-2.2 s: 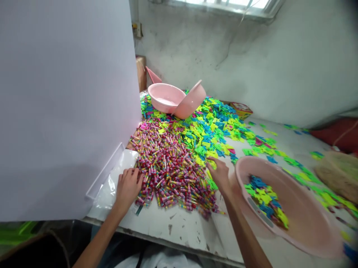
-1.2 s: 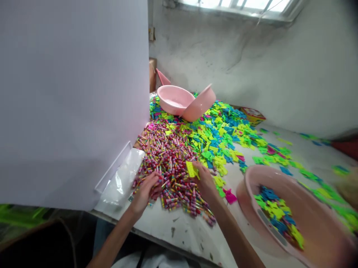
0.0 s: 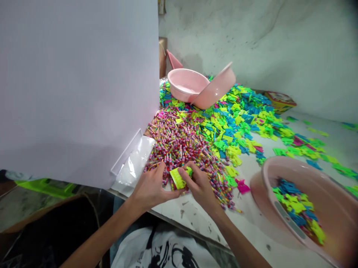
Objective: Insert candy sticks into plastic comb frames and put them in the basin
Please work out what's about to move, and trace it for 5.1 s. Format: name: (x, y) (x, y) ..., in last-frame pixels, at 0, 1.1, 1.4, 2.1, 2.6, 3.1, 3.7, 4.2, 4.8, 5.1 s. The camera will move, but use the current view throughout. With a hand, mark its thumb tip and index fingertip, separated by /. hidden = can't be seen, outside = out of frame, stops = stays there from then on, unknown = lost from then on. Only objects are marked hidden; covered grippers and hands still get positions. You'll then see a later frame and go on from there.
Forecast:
yellow plastic comb frame: (179, 177) (176, 186) (176, 183) (181, 184) (177, 181) (177, 184) (174, 186) (175, 184) (185, 179) (222, 157)
left hand: (183, 189)/(168, 171) (176, 194)/(163, 184) (178, 191)/(167, 188) (173, 183)/(175, 175) (182, 191)/(169, 174) (180, 194)/(168, 178) (174, 193)/(162, 181) (176, 194)/(164, 183) (187, 191)/(180, 185) (178, 153)/(175, 149)
right hand: (179, 169)/(183, 177) (176, 178)/(178, 184) (180, 173)/(182, 181) (183, 172)/(177, 168) (180, 175)/(181, 173) (179, 177)/(179, 175) (177, 180)/(176, 177) (177, 177)/(176, 175) (184, 171)/(180, 166) (213, 151)/(210, 146)

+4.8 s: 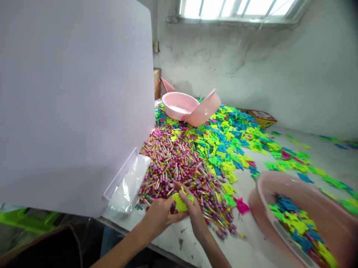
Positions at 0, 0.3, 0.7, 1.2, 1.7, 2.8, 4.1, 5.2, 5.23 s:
yellow plastic comb frame: (181, 201) (216, 175) (212, 176) (206, 177) (199, 179) (194, 188) (188, 194) (195, 197) (196, 197)
green plastic comb frame: hidden hidden (214, 159) (202, 163) (178, 173) (177, 187) (173, 193) (186, 192) (188, 191)
left hand: (184, 214)/(176, 207) (173, 172)/(170, 168) (165, 165)/(163, 163) (169, 170)/(169, 170) (170, 172)/(169, 176) (179, 195)/(170, 187) (173, 202)/(164, 190) (184, 201)/(178, 198) (184, 199)/(178, 196)
right hand: (179, 192)/(176, 186) (207, 169)/(204, 163) (213, 163)/(220, 160) (198, 157)/(197, 156) (184, 173)/(185, 165) (179, 183)/(180, 179) (173, 190)/(175, 187) (188, 186)/(189, 181) (191, 185)/(191, 180)

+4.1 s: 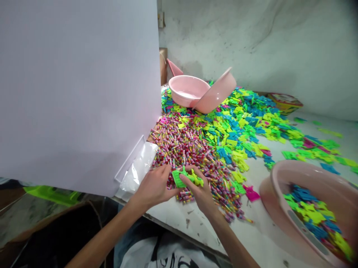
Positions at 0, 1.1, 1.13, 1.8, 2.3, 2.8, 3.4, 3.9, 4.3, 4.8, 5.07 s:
yellow plastic comb frame: (196, 179) (203, 183) (204, 183) hidden hidden hidden (230, 157) (223, 161) (222, 164) (219, 167) (218, 169)
green plastic comb frame: (180, 178) (193, 178) (195, 177) hidden hidden (228, 152) (216, 164) (211, 170) (210, 174) (207, 175) (206, 179)
blue plastic comb frame: hidden hidden hidden hidden (218, 149) (208, 149) (206, 151) (199, 158) (197, 160) (194, 162) (193, 163)
left hand: (181, 187)/(171, 175) (192, 186)/(185, 183) (192, 185)/(186, 181) (182, 150)/(185, 149) (187, 151)/(185, 151) (204, 143)/(198, 144) (197, 153)/(197, 159) (194, 160)/(187, 158) (196, 170)/(181, 159) (194, 171)/(179, 159) (193, 173)/(178, 163)
right hand: (180, 175)/(183, 173) (196, 172)/(197, 168) (199, 171)/(199, 166) (224, 150)/(227, 149) (218, 151)/(221, 148) (212, 143)/(211, 139) (211, 142)/(210, 139) (201, 150)/(203, 148) (202, 151)/(201, 151) (200, 153)/(201, 155) (199, 155)/(200, 157)

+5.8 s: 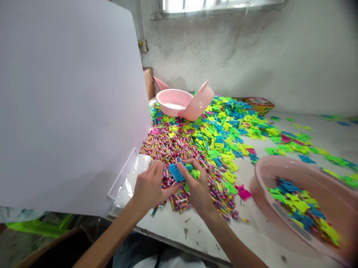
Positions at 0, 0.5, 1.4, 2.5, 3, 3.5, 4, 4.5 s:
yellow plastic comb frame: (196, 174) (196, 180) (191, 174) (193, 177) (190, 184) hidden hidden hidden
green plastic comb frame: (188, 185) (188, 186) (184, 185) (188, 187) (185, 194) (208, 186) hidden hidden
blue plastic comb frame: (177, 172) (176, 175) (175, 174) (179, 178) (177, 187) (203, 179) hidden hidden
left hand: (177, 179)/(166, 172) (177, 182)/(166, 174) (177, 183)/(163, 180) (177, 185)/(174, 169) (173, 190)/(176, 177) (161, 173)/(166, 163) (159, 168)/(160, 164) (161, 173)/(159, 170)
right hand: (179, 163)/(183, 168) (180, 168)/(181, 170) (177, 166)/(180, 166) (179, 170)/(182, 170) (176, 177)/(179, 178) (199, 171)/(197, 165) (213, 153)/(215, 152) (211, 154)/(213, 152)

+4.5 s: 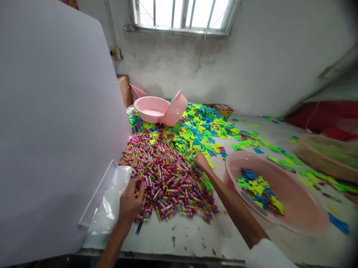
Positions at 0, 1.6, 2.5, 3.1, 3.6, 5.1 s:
blue plastic comb frame: hidden (175, 190) (171, 194) (168, 200) (166, 199) (183, 195)
green plastic comb frame: (191, 157) (162, 186) (159, 198) (156, 201) (155, 200) (176, 191)
left hand: (143, 184)/(141, 181) (152, 191)/(153, 199) (166, 211)/(153, 197) (159, 211)/(146, 203) (158, 211)/(148, 205) (164, 195)/(161, 197)
right hand: (190, 157)/(192, 155) (165, 178)/(162, 169) (161, 189)/(159, 178) (157, 194)/(154, 186) (156, 192)/(154, 183) (176, 185)/(176, 178)

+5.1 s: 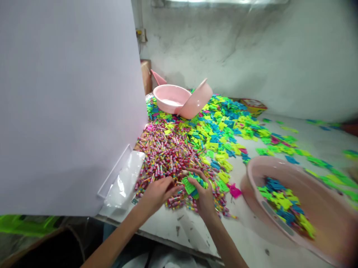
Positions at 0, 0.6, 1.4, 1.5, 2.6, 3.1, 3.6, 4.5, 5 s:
green plastic comb frame: (189, 185) (200, 176) (212, 167) (204, 178) (182, 187) (181, 190) (181, 191) (178, 191) (175, 191)
yellow plastic comb frame: hidden hidden (201, 159) (192, 168) (172, 178) (168, 188) (168, 189) (164, 191) (162, 192)
left hand: (175, 185)/(172, 187) (151, 169)/(151, 168) (171, 175)/(169, 173) (172, 175)/(172, 176) (169, 188)/(161, 182) (174, 201)/(166, 188) (174, 203)/(163, 186) (171, 205)/(162, 191) (167, 202)/(159, 195)

